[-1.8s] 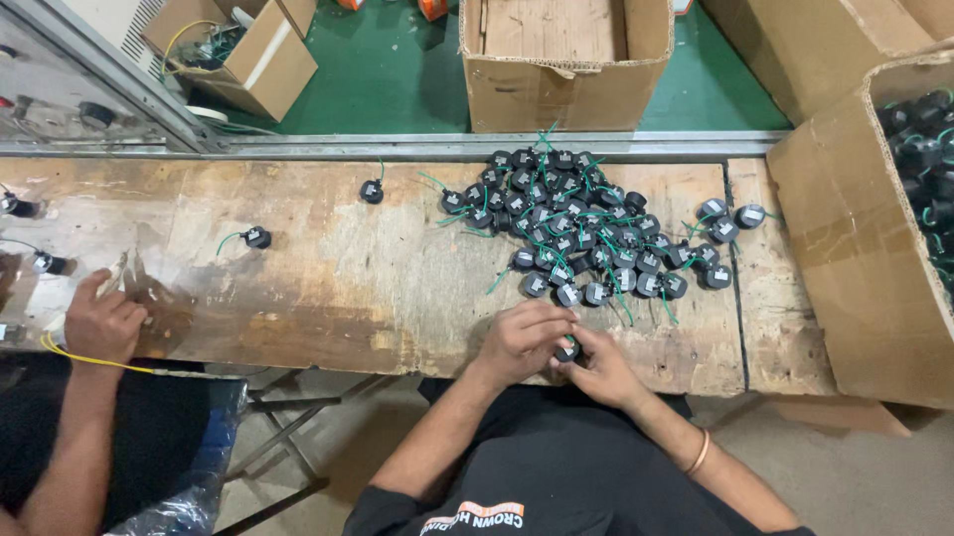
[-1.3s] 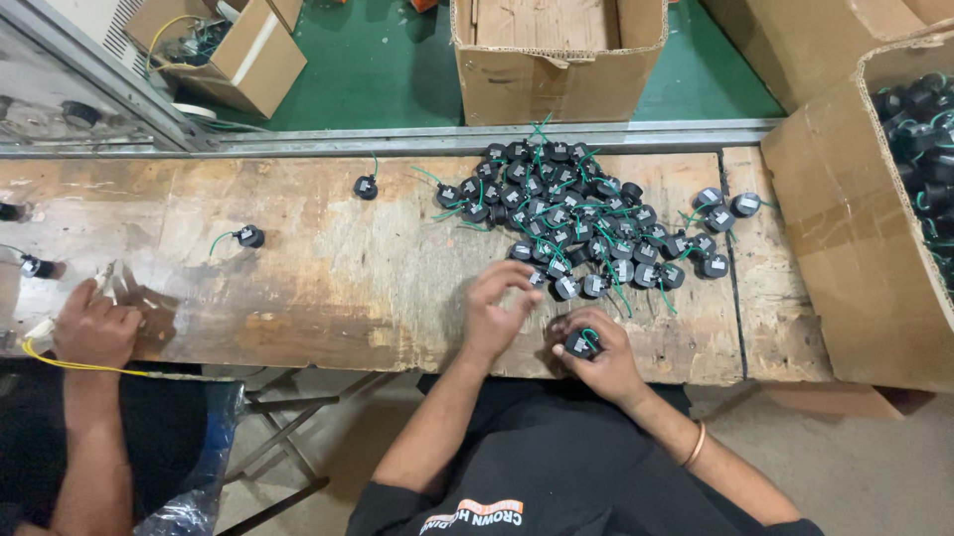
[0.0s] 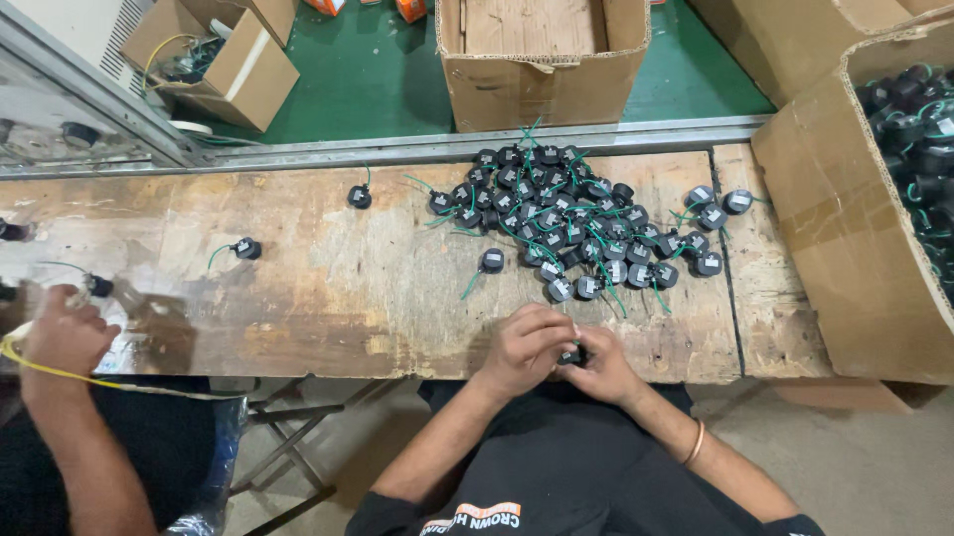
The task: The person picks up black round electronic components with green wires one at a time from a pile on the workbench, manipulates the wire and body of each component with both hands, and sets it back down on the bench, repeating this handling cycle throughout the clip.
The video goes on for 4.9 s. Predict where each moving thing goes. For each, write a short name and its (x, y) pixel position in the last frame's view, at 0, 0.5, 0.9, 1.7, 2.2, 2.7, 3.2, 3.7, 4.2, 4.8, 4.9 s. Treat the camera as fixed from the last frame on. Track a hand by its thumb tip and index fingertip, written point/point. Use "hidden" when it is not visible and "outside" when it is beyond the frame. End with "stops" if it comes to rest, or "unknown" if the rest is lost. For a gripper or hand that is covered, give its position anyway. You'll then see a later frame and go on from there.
black round component with green wire: hidden (577, 348) (582, 343) hidden hidden (594, 347) (603, 341) (590, 355) (597, 355) (622, 328) (625, 326)
black round component with green wire: (571, 354) (275, 180) stops
black round component with green wire: (492, 261) (492, 261) (463, 257) (587, 351) (570, 344) (336, 206) stops
black round component with green wire: hidden hidden hidden hidden hidden (489, 252) (497, 253) (568, 344) (571, 346) (602, 314) (605, 313)
left hand: (567, 341)/(568, 332) (520, 312)/(522, 301) (468, 271)/(465, 254) (573, 366)/(587, 356) (557, 361)/(547, 351) (523, 249)/(510, 240) (497, 261)/(499, 250) (556, 333)/(563, 324) (531, 288)/(520, 282) (488, 247)/(487, 234) (481, 253)/(480, 242)
right hand: (556, 364)/(559, 336) (553, 358)/(559, 340) (561, 347)/(554, 335) (559, 373)/(557, 344) (549, 361)/(553, 333) (554, 354)/(575, 342) (566, 342)/(574, 316) (556, 365)/(560, 333) (560, 366)/(560, 332) (608, 328)/(594, 304) (612, 324)/(598, 298)

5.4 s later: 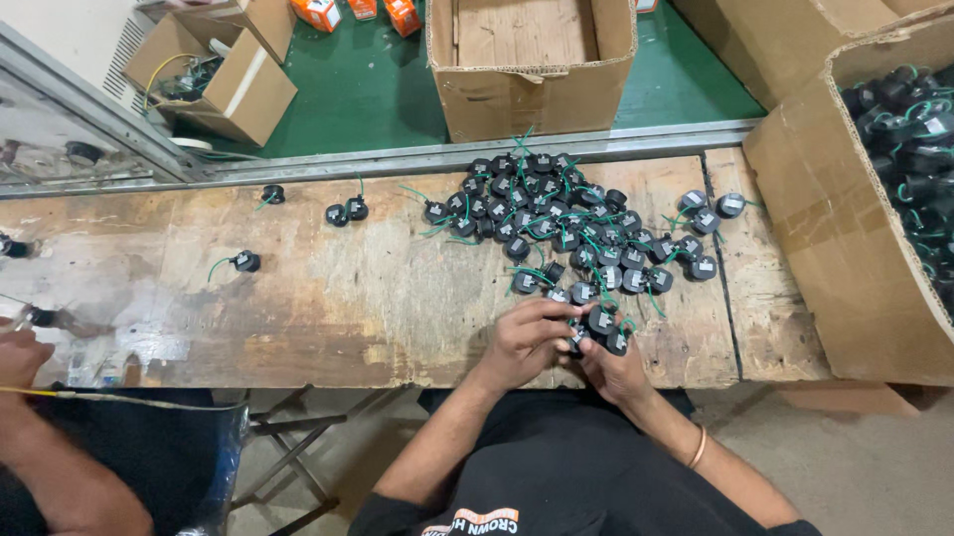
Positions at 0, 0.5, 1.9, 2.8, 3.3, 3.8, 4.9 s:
black round component with green wire: (616, 342) (637, 347) hidden hidden hidden hidden hidden
black round component with green wire: (601, 320) (622, 326) hidden hidden hidden hidden hidden
black round component with green wire: (578, 335) (598, 325) hidden hidden hidden hidden hidden
black round component with green wire: hidden hidden (577, 330) (584, 347) (608, 348) (570, 351) hidden
black round component with green wire: (523, 281) (523, 281) (523, 281) (523, 281) (509, 292) (498, 300) (562, 361)
left hand: (567, 338)/(568, 330) (520, 299)/(506, 290) (557, 307)/(565, 305) (567, 337)/(558, 323) (518, 288)/(515, 261) (515, 294)/(516, 273) (567, 350)/(545, 344)
right hand: (581, 342)/(588, 311) (598, 340)/(615, 309) (562, 343)/(574, 295) (558, 359)/(557, 326) (579, 348)/(627, 311) (555, 357)/(549, 324) (545, 373)/(550, 342)

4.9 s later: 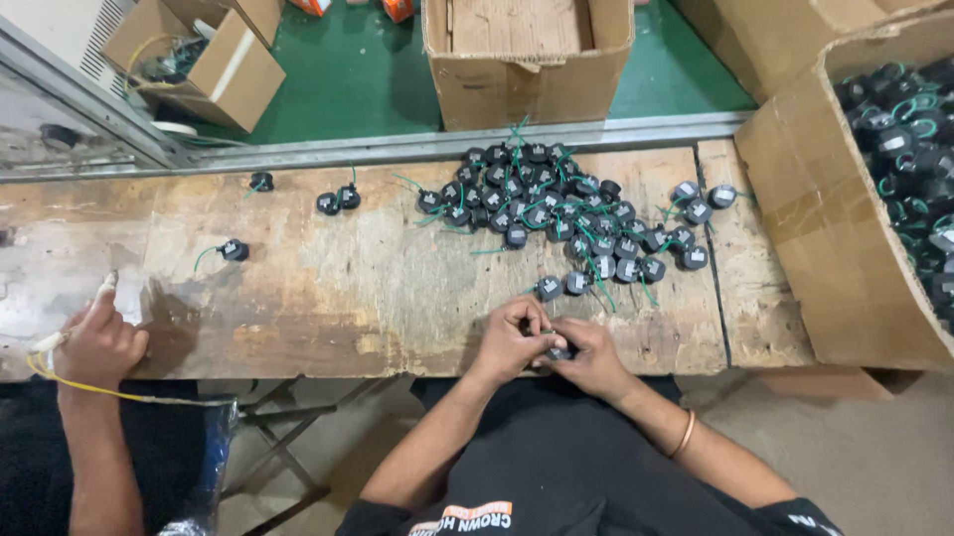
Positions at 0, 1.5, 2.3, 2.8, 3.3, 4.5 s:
black round component with green wire: (559, 350) (567, 331) (577, 350) (586, 340) (586, 348) (607, 328)
black round component with green wire: hidden (514, 270) (517, 268) (573, 316) (562, 337) (594, 309)
black round component with green wire: (516, 235) (516, 235) (516, 235) (516, 235) (516, 235) (572, 327)
left hand: (560, 340)/(538, 335) (551, 308)/(556, 299) (520, 286)/(514, 261) (547, 316)/(543, 297) (551, 337)/(550, 328) (557, 330)/(572, 307)
right hand: (538, 363)/(543, 333) (553, 348)/(561, 298) (543, 359)/(563, 345) (556, 344)/(564, 299) (553, 357)/(559, 326) (582, 328)/(581, 289)

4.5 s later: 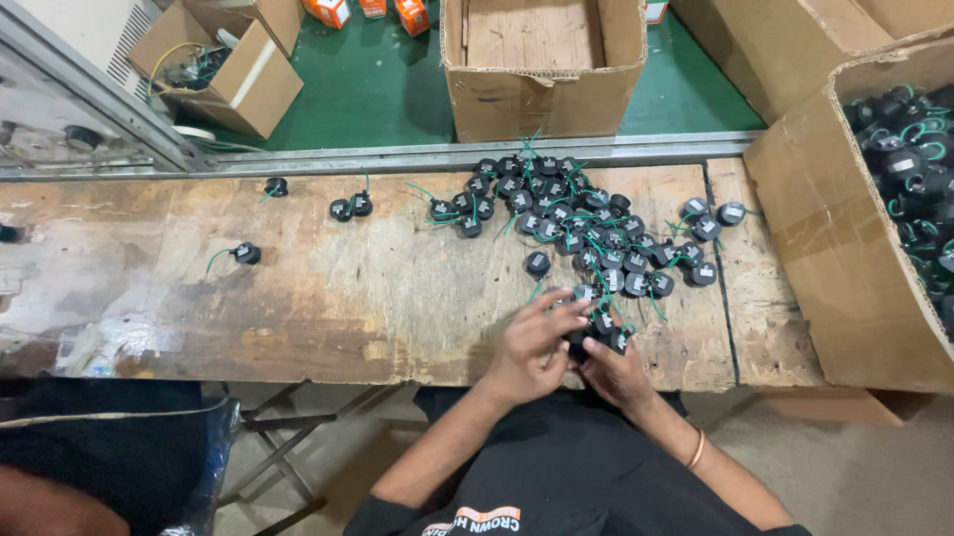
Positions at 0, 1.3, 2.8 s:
black round component with green wire: (441, 210) (440, 208) (457, 267)
black round component with green wire: (468, 226) (466, 226) (573, 341)
left hand: (564, 342)/(580, 319) (477, 233)/(454, 202) (566, 329)/(551, 329)
right hand: (589, 341)/(588, 301) (608, 337)/(592, 306) (575, 355)/(599, 315)

